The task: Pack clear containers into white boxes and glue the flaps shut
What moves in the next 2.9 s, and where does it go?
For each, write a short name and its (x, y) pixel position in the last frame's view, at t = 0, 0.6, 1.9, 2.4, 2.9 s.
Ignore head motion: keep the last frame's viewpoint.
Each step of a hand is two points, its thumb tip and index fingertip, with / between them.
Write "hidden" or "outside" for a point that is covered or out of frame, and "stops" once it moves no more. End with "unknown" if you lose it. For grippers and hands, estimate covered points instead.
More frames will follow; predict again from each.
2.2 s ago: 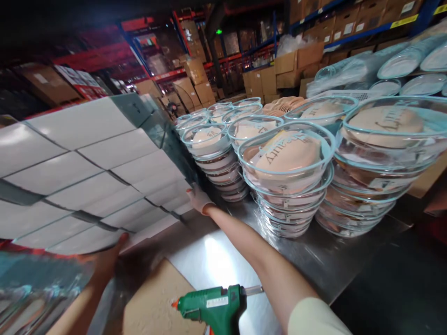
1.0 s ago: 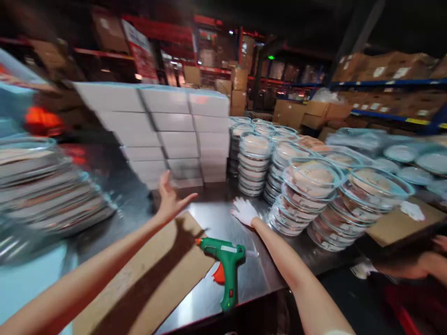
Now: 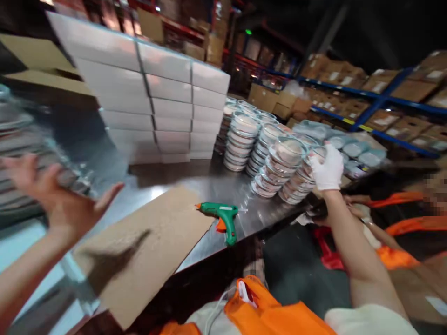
stack of clear containers: (277, 167) (280, 168) (135, 142) (77, 141) outside
right hand: (313, 155)/(322, 144) (285, 186)/(289, 181) (156, 162)/(160, 154) unknown

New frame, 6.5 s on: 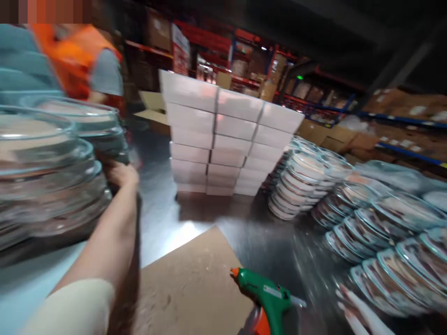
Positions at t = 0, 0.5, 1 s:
right hand: (343, 310)/(337, 289) (302, 215)/(304, 210) (297, 210)/(294, 205)

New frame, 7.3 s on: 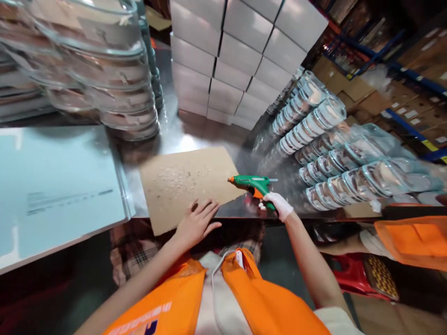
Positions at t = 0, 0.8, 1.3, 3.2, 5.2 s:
green glue gun: (256, 185) (267, 180) (275, 199) (263, 188) (271, 196)
brown cardboard sheet: (190, 186) (207, 191) (207, 190) (226, 183) (226, 183)
white folding box: hidden hidden hidden (181, 208) (205, 237)
left hand: (219, 221)/(221, 206) (228, 222)/(233, 215) (227, 221)/(233, 215) (129, 218)/(115, 200) (192, 249)/(193, 237)
right hand: (261, 198)/(262, 199) (262, 193)/(263, 194) (269, 213)/(271, 212) (266, 210)/(267, 196) (265, 214)/(265, 206)

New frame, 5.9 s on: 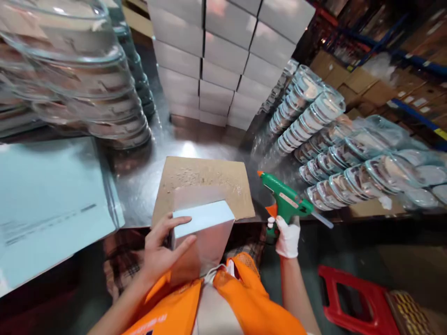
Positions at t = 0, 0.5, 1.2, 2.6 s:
green glue gun: (285, 198) (243, 243) (265, 222) (266, 203)
white folding box: (201, 233) (219, 228) (216, 224) (204, 240)
left hand: (190, 230)/(188, 221) (216, 227)/(213, 217) (206, 230)/(202, 220) (185, 238)/(187, 230)
right hand: (273, 211)/(275, 214) (235, 249)/(239, 247) (254, 230)/(256, 233) (230, 236)/(217, 228)

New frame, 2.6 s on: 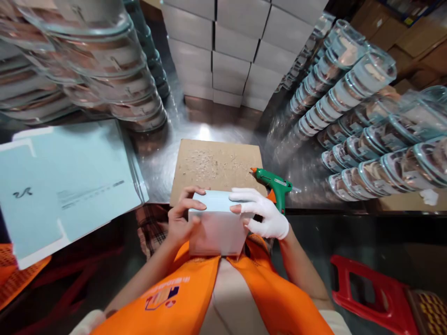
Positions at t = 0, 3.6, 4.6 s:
white folding box: (217, 221) (239, 192) (211, 189)
left hand: (199, 218)/(202, 211) (237, 208)/(216, 172) unknown

